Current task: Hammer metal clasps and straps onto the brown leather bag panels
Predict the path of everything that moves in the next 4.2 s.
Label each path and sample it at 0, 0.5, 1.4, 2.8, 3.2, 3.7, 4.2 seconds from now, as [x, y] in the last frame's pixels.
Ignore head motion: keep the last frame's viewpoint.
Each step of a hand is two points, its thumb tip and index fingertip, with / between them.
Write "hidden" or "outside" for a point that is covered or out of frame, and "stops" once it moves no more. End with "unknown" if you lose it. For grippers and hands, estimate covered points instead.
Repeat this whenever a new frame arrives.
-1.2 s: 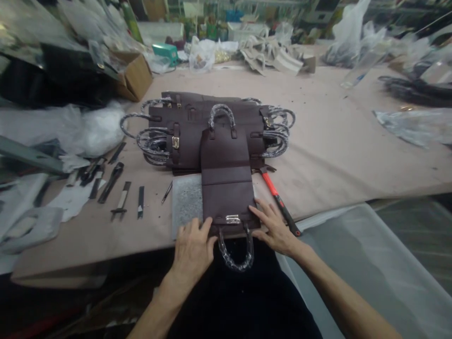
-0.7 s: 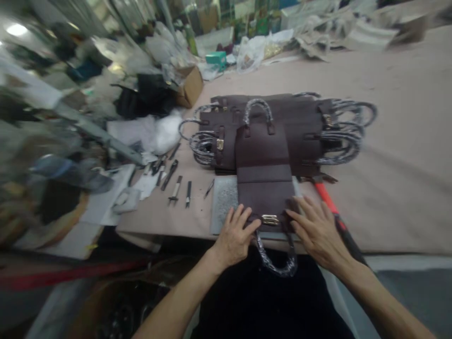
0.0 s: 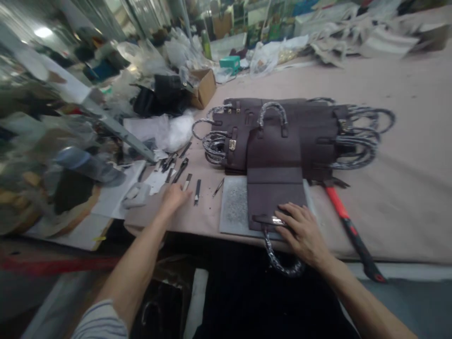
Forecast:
two-pronged metal punch: [186, 184] [200, 191] [236, 211] [236, 219] [240, 224] stops

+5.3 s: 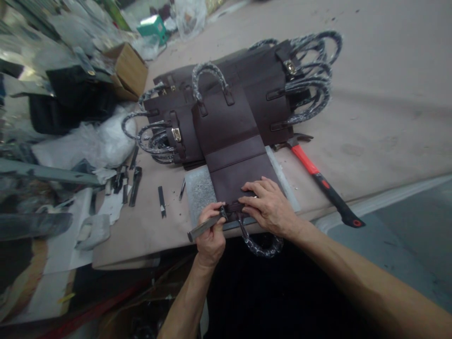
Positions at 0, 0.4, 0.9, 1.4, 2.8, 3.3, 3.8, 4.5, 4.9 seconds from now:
two-pronged metal punch: [207, 225] [210, 215] [219, 209] [214, 223] [215, 212] [222, 205] [224, 201] stops
red and black claw hammer: [319, 176] [319, 176] [319, 176] [319, 176] [319, 176] [313, 170] [323, 195] hidden hidden
left hand: [220, 216]/[220, 215] [223, 211]/[224, 210] [227, 209]/[228, 206] [224, 215]/[226, 214] [226, 209]/[227, 207] [228, 210]/[230, 206] stops
right hand: [245, 207]/[240, 201] [244, 207]/[239, 201] [245, 207]/[238, 201] [234, 196]/[236, 195] [230, 191]/[230, 189] [308, 178]/[312, 168] [311, 190]/[315, 196] [367, 281]/[366, 277] unknown

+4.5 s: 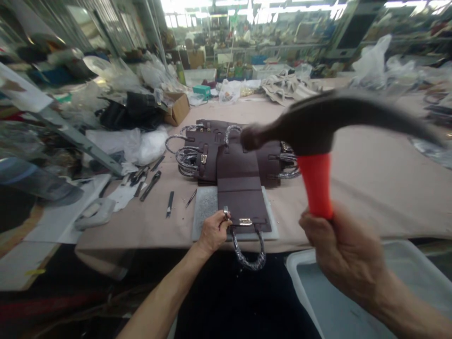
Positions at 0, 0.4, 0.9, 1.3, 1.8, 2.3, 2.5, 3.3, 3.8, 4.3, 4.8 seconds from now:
two-pronged metal punch: [227, 214] [227, 214] [227, 215] [226, 216] [223, 215] [228, 214] [217, 215] [242, 208] [245, 210] [250, 215] [254, 220]
red and black claw hammer: [321, 198] [358, 191] [290, 218] [296, 216] [309, 223] stops
left hand: [227, 221]/[231, 219] [227, 221]/[230, 220] [228, 222]/[231, 219] [228, 222]/[230, 219] [229, 223]/[229, 219] [228, 219]/[232, 217] [226, 222]/[228, 220] [254, 213]/[252, 210] [257, 215]/[256, 213] [261, 221]/[262, 216] [263, 223]/[266, 220]
right hand: [296, 220]/[299, 232] [308, 219]/[307, 228] [290, 226]/[297, 238] [293, 222]/[303, 234] [275, 223]/[274, 215] [262, 222]/[258, 219] [260, 223]/[256, 219] [272, 237]/[262, 231] [271, 235]/[263, 228] [271, 237]/[265, 230] [273, 235]/[267, 230]

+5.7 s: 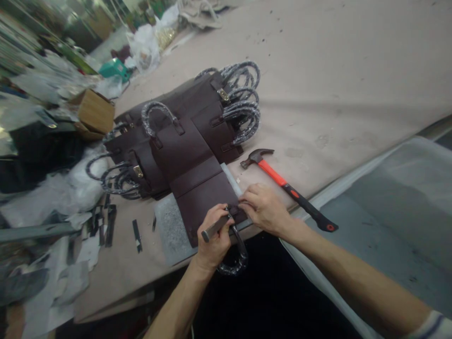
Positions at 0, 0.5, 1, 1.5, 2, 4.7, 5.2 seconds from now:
two-pronged metal punch: [216, 227] [218, 230] [214, 225] [221, 213] [228, 205] hidden hidden
red and black claw hammer: [285, 186] [285, 186] [285, 186] [275, 180] [296, 212] hidden hidden
right hand: [240, 203]/[241, 203] [230, 201]/[234, 197] [232, 201]/[234, 199] [261, 185]/[262, 179] [276, 195]/[279, 202] unknown

